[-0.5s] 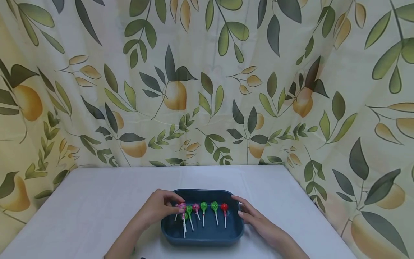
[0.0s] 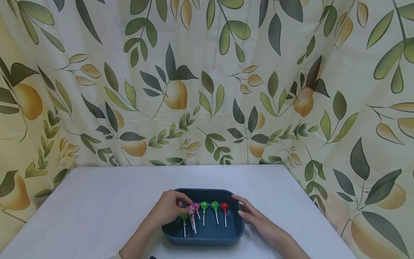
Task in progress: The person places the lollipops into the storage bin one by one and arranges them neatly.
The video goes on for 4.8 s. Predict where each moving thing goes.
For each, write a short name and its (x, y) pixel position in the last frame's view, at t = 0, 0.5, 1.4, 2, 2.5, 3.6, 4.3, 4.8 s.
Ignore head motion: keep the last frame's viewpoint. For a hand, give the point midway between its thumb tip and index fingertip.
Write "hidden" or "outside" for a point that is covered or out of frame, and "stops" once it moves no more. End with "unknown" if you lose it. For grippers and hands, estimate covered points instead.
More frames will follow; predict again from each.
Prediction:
left hand: (201, 209) (204, 214) (202, 215) (202, 213) (202, 212) (190, 208) (167, 213) (155, 223)

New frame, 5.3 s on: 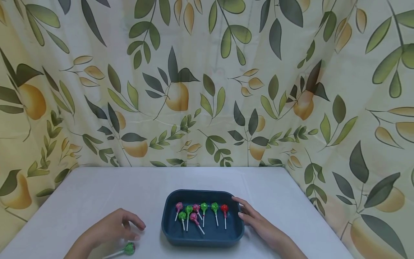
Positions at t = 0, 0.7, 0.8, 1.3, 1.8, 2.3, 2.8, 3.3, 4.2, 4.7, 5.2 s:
green lollipop: (127, 250) (127, 250) (128, 249) (129, 247) (128, 244) (127, 242) (130, 232) (132, 217) (144, 207) (155, 204) (166, 202)
left hand: (149, 232) (143, 245) (141, 246) (140, 245) (139, 243) (137, 242) (141, 231) (143, 214) (155, 205) (165, 202) (177, 199)

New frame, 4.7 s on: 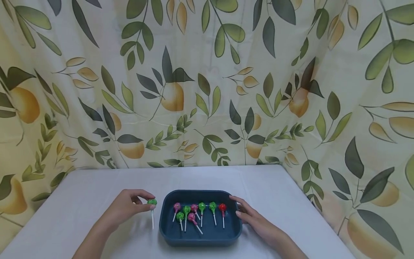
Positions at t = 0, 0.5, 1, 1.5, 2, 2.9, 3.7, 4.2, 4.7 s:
green lollipop: (152, 205) (164, 203) (174, 202) (184, 204) (193, 208) (207, 215) stops
left hand: (163, 203) (174, 200) (184, 200) (194, 201) (204, 205) (217, 212) stops

